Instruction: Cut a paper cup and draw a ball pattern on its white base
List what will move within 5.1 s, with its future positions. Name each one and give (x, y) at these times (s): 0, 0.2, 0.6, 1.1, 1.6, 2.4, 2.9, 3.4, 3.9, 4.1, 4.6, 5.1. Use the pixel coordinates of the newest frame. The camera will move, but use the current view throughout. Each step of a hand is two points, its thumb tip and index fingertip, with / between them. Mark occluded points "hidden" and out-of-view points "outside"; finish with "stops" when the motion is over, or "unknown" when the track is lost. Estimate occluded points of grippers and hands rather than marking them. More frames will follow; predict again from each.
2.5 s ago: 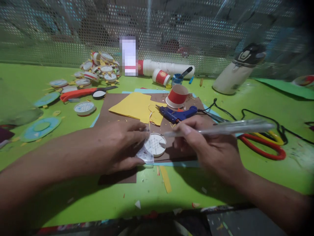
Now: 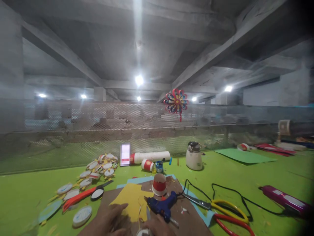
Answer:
white round paper cup base with line pattern: (144, 233) (144, 233) (144, 233) (144, 233) (144, 233) (144, 235) outside outside outside outside outside outside
clear silver pen: hidden (153, 231) outside (168, 223) (171, 205) (166, 209) (164, 208) (166, 205) (163, 216) (158, 218) (167, 226) (167, 226)
small clear plastic protractor: hidden hidden hidden outside (126, 229) (128, 217) hidden hidden hidden hidden hidden hidden
left hand: (120, 233)/(126, 206) outside/(129, 208) outside/(132, 216) outside/(132, 217) outside/(131, 211) outside/(144, 227) outside/(149, 235) outside/(145, 232) outside outside outside outside

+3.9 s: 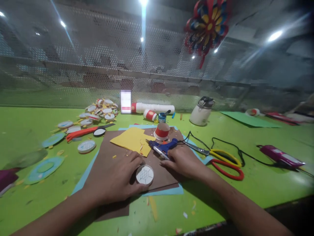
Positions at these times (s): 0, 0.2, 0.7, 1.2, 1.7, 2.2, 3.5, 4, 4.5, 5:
white round paper cup base with line pattern: (145, 175) (143, 177) (141, 179) (143, 175) (143, 175) (137, 186) (143, 182) (143, 183) stops
clear silver pen: (163, 155) (160, 157) (168, 163) (168, 163) (168, 163) (168, 163) (168, 163) hidden hidden hidden
small jar of blue paint: (162, 118) (162, 118) (162, 118) (162, 118) (170, 109) (155, 159) (156, 162) stops
black marker with blue-painted tip: (167, 113) (167, 113) (167, 113) (167, 114) (176, 105) (169, 150) (182, 151) (162, 168) (158, 170) (157, 172)
left hand: (146, 183)/(143, 170) (146, 185)/(146, 169) (144, 185)/(146, 173) (141, 188)/(146, 174) (143, 185)/(145, 175) (140, 194)/(138, 176) (146, 197)/(143, 176) (150, 203)/(146, 176) (147, 194)/(147, 177) (148, 196)/(144, 179)
right hand: (161, 163)/(172, 163) (162, 160)/(171, 163) (175, 119)/(176, 116) (160, 113)/(161, 111) (168, 105)/(169, 103) (155, 167)/(153, 143) (189, 142)/(185, 144) (164, 165)/(164, 163) (162, 169)/(161, 165) (160, 171)/(159, 167)

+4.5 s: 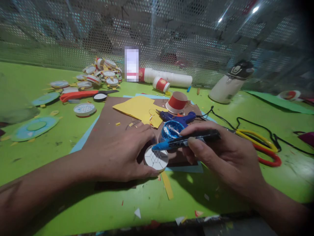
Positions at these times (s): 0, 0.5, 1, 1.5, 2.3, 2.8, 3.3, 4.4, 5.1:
black marker with blue-painted tip: (185, 141) (184, 144) (182, 145) (188, 144) (185, 147) (194, 147) (193, 144) (188, 143) (216, 138)
left hand: (158, 169)/(158, 151) (159, 171)/(154, 152) (159, 172)/(156, 152) (159, 173)/(155, 150) (160, 174)/(152, 152) (159, 172)/(154, 152) (161, 173)/(156, 151) (162, 172)/(156, 154) (167, 184)/(153, 150)
right hand: (188, 141)/(183, 136) (184, 144)/(181, 138) (182, 146)/(180, 141) (186, 144)/(185, 139) (184, 148)/(183, 143) (189, 147)/(192, 141) (186, 140)/(189, 138) (181, 141)/(186, 141) (224, 120)/(208, 124)

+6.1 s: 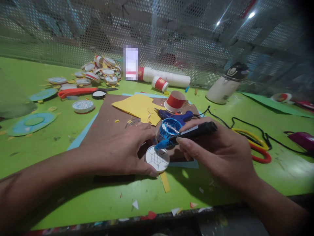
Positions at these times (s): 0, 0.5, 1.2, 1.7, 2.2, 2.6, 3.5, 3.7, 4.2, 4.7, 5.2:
black marker with blue-painted tip: (185, 136) (184, 136) (197, 131) (188, 136) (186, 137) (194, 136) (190, 136) (189, 137) (187, 137) (187, 139) (190, 138)
left hand: (158, 172)/(157, 149) (157, 173)/(158, 150) (156, 172)/(155, 149) (159, 173)/(156, 150) (160, 173)/(160, 150) (159, 172)/(157, 150) (161, 169)/(158, 148) (161, 170)/(160, 146) (159, 171)/(161, 147) (159, 170)/(159, 149) (160, 172)/(164, 145)
right hand: (179, 141)/(184, 136) (178, 140)/(182, 137) (188, 131)/(191, 132) (179, 137)/(184, 135) (178, 140)/(183, 137) (184, 135)/(189, 135) (180, 133)/(182, 138) (179, 136)/(181, 136) (177, 138)/(181, 136) (178, 138)/(182, 139) (180, 137)/(184, 139)

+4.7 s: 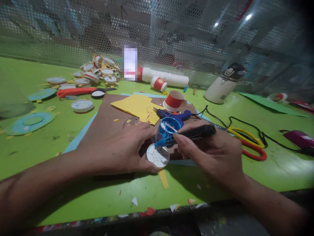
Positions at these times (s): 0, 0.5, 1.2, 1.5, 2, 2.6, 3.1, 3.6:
left hand: (157, 168)/(158, 147) (158, 170)/(162, 143) (159, 173)/(162, 142) (158, 167)/(159, 150) (158, 170)/(156, 147) (159, 168)/(159, 147) (160, 170)/(160, 146) (158, 168)/(157, 147)

